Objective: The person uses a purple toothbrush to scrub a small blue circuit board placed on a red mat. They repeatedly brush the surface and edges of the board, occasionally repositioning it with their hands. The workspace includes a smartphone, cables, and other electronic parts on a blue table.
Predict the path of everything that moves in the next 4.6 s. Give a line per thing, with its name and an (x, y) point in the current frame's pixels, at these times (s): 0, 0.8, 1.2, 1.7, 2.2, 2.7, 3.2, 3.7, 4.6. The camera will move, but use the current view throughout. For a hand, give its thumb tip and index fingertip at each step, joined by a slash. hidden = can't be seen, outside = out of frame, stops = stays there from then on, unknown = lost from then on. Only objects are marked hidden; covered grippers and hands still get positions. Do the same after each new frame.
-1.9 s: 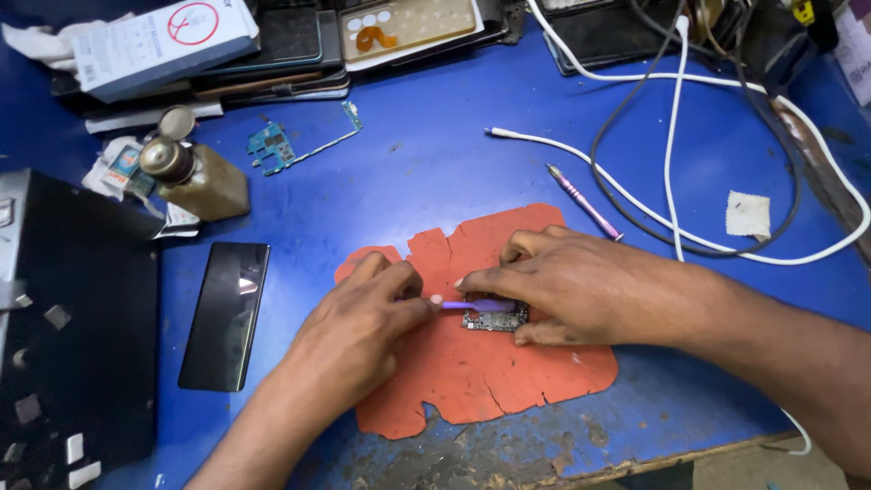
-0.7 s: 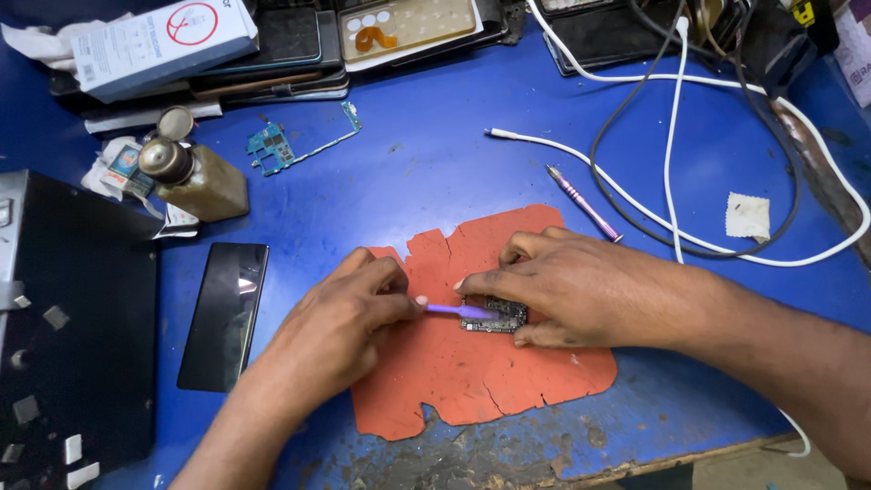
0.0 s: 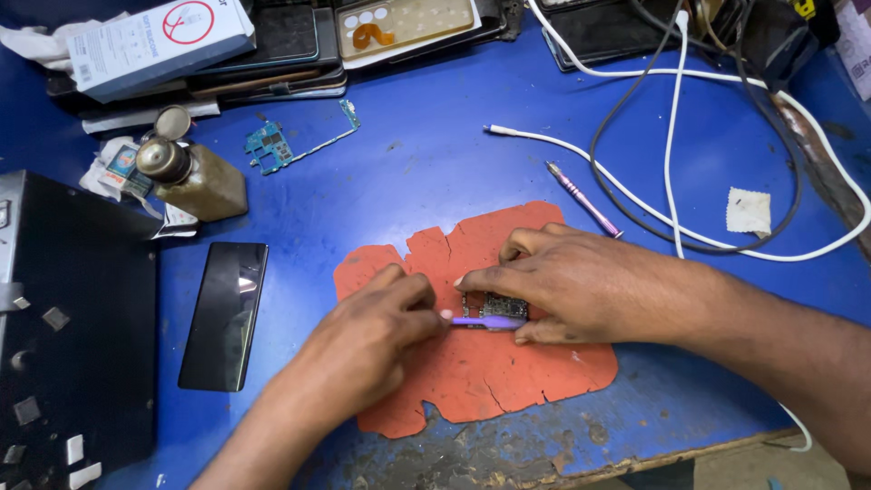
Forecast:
purple toothbrush: (461, 321) (445, 315) (456, 324) (449, 319) (437, 316) (457, 323) (467, 324) (443, 315) (476, 328)
left hand: (393, 338)/(434, 320) (394, 338)/(433, 319) (385, 337)/(422, 320) (392, 335)/(429, 321) (395, 338)/(432, 322) (391, 337)/(430, 323) (386, 344)/(435, 324) (391, 337)/(434, 319) (417, 352)/(453, 331)
right hand: (526, 351)/(458, 286) (526, 353)/(458, 289) (526, 350)/(457, 289) (524, 351)/(456, 289) (527, 354)/(456, 290) (526, 358)/(456, 290) (527, 364)/(452, 295) (528, 364)/(455, 293) (539, 373)/(452, 288)

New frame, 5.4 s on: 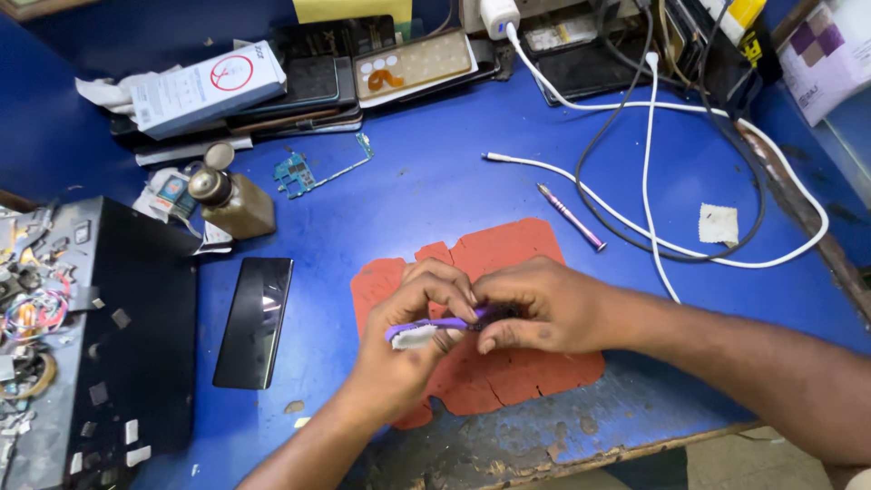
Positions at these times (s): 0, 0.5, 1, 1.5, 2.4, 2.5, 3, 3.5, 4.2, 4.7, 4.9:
purple toothbrush: (446, 323) (509, 170) (528, 164) (514, 244) (523, 274) (522, 271) (507, 279) (516, 277) (506, 284) (515, 281) (497, 288)
small dark circuit board with silver components: (493, 314) (495, 317) (469, 301) stops
left hand: (467, 333)/(465, 320) (484, 349)/(476, 292) (459, 326)/(448, 290) stops
right hand: (487, 343)/(475, 317) (543, 206)/(532, 179) (547, 181)/(544, 169) (548, 239)/(537, 219) (543, 268)/(543, 251) (544, 269)/(537, 252) (548, 277)/(538, 267) (545, 285)/(528, 277) stops

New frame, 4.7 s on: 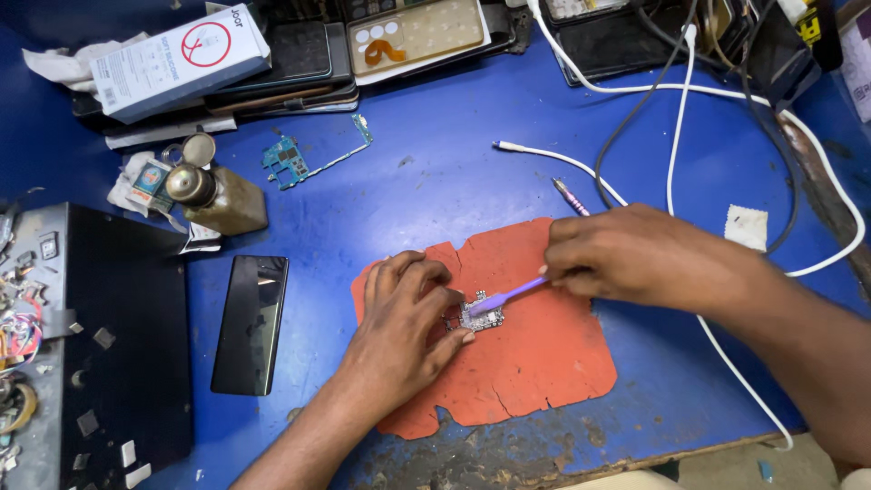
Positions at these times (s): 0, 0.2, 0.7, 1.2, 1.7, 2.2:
purple toothbrush: (527, 287) (507, 296) (521, 287) (531, 287) (511, 295) (534, 293)

